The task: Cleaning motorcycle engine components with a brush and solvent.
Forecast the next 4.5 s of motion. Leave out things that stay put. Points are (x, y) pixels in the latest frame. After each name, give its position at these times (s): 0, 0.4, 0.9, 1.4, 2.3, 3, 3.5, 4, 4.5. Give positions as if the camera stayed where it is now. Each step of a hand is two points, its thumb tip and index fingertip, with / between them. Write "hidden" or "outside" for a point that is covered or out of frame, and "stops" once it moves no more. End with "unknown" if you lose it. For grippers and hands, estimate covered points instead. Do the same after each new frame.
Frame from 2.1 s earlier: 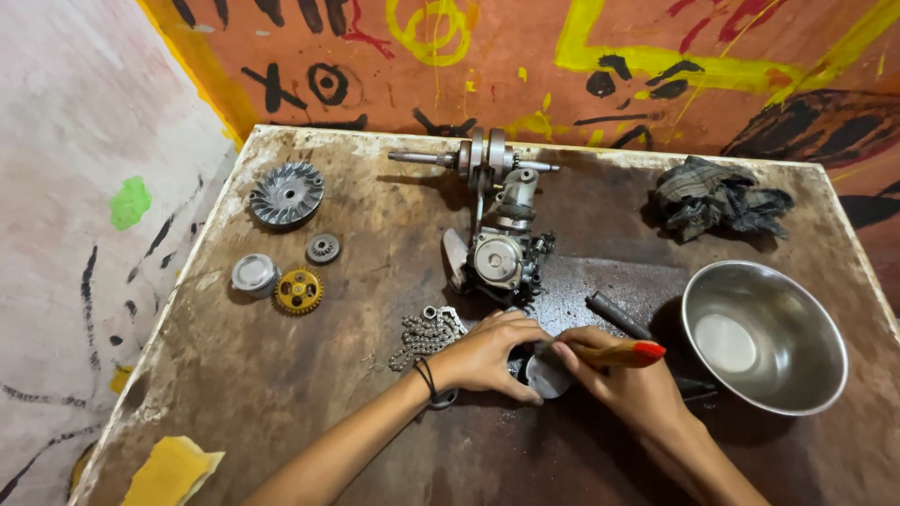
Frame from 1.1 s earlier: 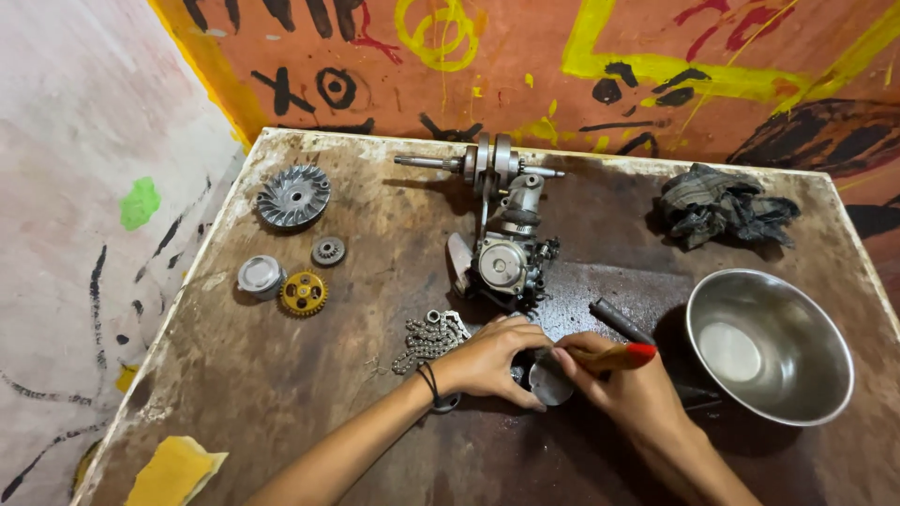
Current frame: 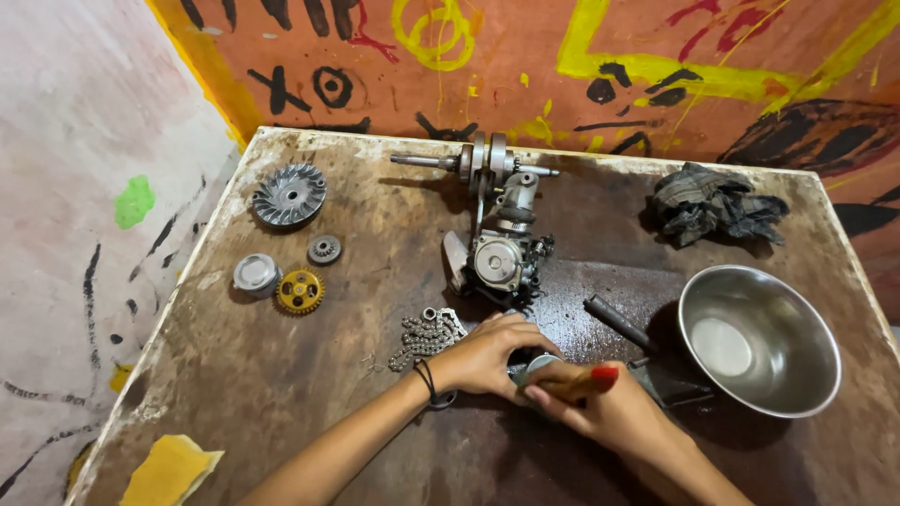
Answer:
wooden paintbrush with red tip: (572, 385) (572, 365) (570, 377) (595, 367) (580, 400) (572, 385) (583, 387) (592, 376) (584, 387)

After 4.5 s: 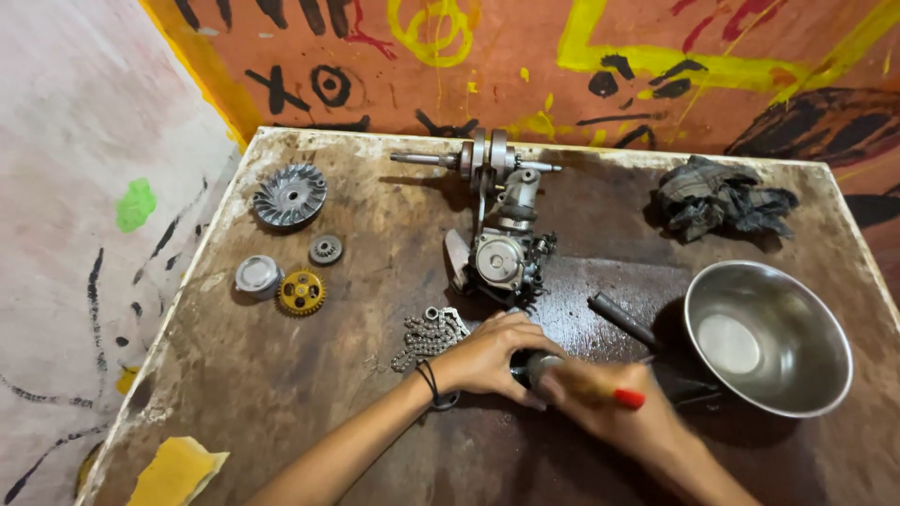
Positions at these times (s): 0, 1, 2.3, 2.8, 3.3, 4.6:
wooden paintbrush with red tip: (586, 387) (578, 385) (607, 373) (650, 358) (648, 356) (577, 367)
left hand: (529, 405)/(557, 354) (531, 408)/(558, 356) (537, 408)/(556, 356) (532, 375)/(566, 341) (548, 401)/(549, 363) (540, 406)/(551, 354)
right hand: (552, 388)/(552, 369) (549, 387)/(547, 368) (565, 380)/(562, 363) (601, 361)/(600, 348) (596, 358)/(593, 344) (553, 375)/(552, 355)

